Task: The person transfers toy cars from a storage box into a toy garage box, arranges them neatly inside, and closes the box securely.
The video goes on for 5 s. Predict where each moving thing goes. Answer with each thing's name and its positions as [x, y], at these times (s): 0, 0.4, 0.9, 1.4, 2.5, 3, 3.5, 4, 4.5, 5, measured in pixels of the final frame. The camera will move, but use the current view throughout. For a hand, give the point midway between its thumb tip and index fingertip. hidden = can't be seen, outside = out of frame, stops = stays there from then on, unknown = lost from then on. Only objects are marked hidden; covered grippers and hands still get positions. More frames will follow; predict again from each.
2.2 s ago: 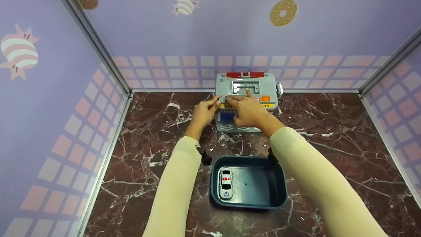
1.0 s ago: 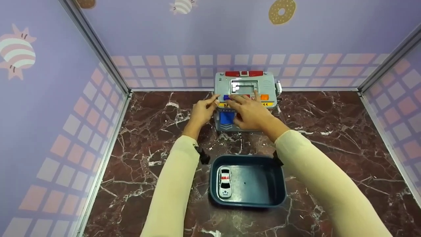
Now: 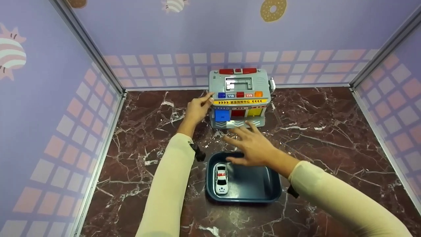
white toy police car: [221, 179] [221, 179] [221, 179] [221, 180] [225, 169] [227, 159] [231, 152] [236, 142] [237, 138] [235, 136]
right hand: [221, 145] [219, 164] [216, 180] [216, 182] [220, 172] [223, 162] [226, 154] [231, 143] [232, 137] [230, 135]

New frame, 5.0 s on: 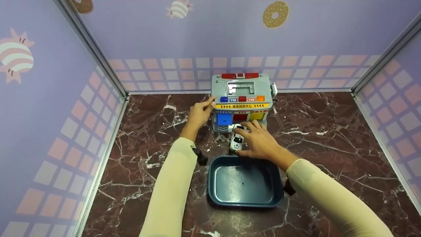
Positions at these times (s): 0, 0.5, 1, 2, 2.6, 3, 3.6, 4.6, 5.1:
white toy police car: [237, 140] [234, 138] [230, 139] [224, 138] [224, 137] [224, 136] [224, 136] [223, 134] [223, 132]
right hand: [232, 139] [229, 137] [225, 139] [220, 137] [219, 136] [219, 137] [220, 136] [225, 139] [224, 140]

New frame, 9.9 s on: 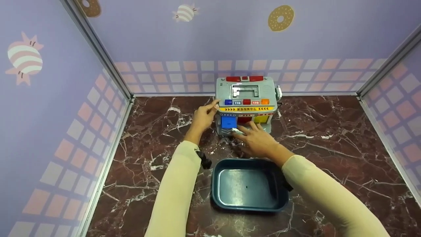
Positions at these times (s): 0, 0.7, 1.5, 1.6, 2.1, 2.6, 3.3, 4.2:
right hand: [233, 138] [236, 130] [228, 119] [227, 118] [223, 113] stops

